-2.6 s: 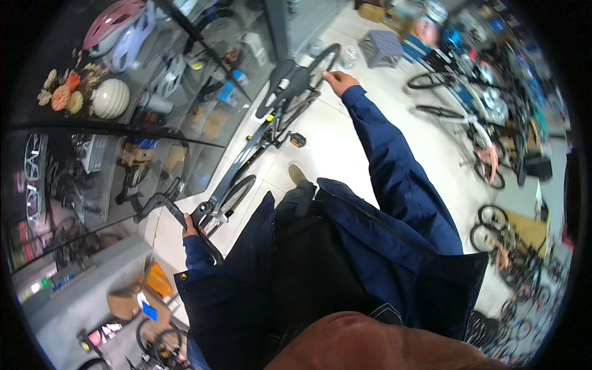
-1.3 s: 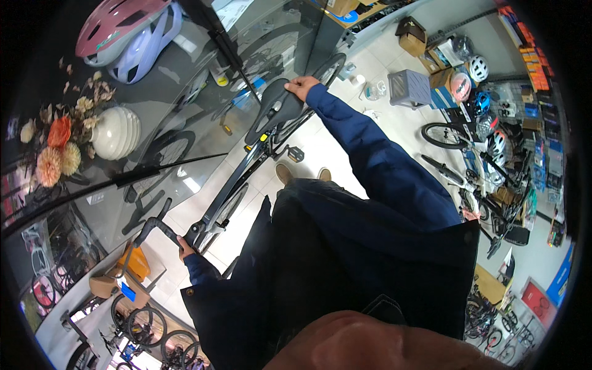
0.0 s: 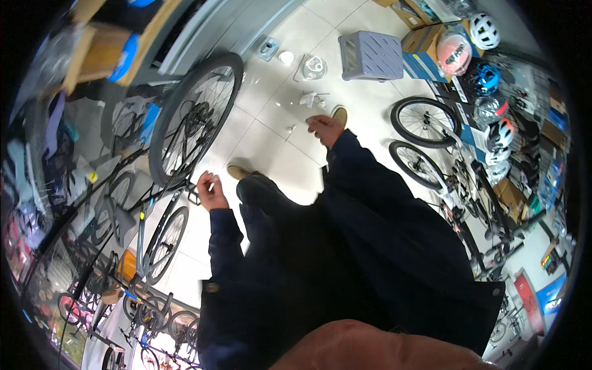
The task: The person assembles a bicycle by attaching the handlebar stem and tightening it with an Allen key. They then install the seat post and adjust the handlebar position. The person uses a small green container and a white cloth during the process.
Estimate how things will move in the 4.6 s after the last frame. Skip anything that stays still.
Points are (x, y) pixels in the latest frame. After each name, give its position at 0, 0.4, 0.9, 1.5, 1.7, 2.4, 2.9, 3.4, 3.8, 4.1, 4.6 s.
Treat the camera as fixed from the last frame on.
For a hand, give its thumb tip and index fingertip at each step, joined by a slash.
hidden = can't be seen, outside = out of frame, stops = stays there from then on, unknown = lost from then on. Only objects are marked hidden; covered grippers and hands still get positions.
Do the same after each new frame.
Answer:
small white wiping tissue: (322, 105) (322, 105) (322, 105) (317, 67) (290, 40) (276, 39) (277, 38) (284, 33) (280, 38) (276, 42) (274, 41)
left hand: (209, 183)/(202, 180) (256, 78)/(246, 70) (265, 53)/(251, 41) (262, 53)/(254, 47) (263, 53)/(255, 46) (267, 52)/(260, 46) stops
right hand: (305, 126)/(302, 129) (333, 93)/(333, 94) (327, 100)/(325, 92) (315, 71)/(314, 64) (288, 45)/(289, 40) (270, 43)/(278, 36) (272, 41)/(279, 36) (281, 36)/(284, 32) (276, 41)/(277, 37) stops

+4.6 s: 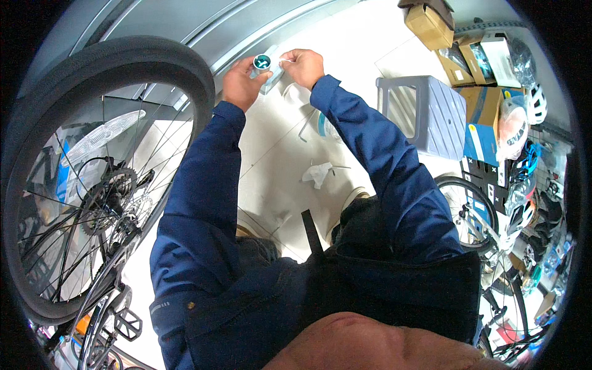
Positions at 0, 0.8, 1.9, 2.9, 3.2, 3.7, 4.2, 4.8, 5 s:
small white wiping tissue: (282, 61) (284, 61) (308, 57) (280, 217) (281, 218) (270, 147) hidden hidden hidden
small crumpled white scrap: (281, 216) (281, 216) (281, 216) (277, 224) (280, 225) (272, 159) hidden hidden hidden
left hand: (271, 75)/(260, 61) (271, 75)/(260, 60) (269, 74)/(257, 60) (238, 155)/(227, 139) (225, 259)/(211, 244) (263, 295)/(250, 284) (252, 281)/(229, 261) (233, 292)/(226, 273) (232, 295)/(225, 277)
right hand: (281, 63)/(284, 59) (283, 64)/(287, 60) (303, 59)/(305, 57) (283, 220)/(272, 216) (280, 218)/(278, 217) (273, 152)/(263, 136) (212, 270)/(190, 265) (201, 291)/(206, 285) (200, 295)/(207, 287)

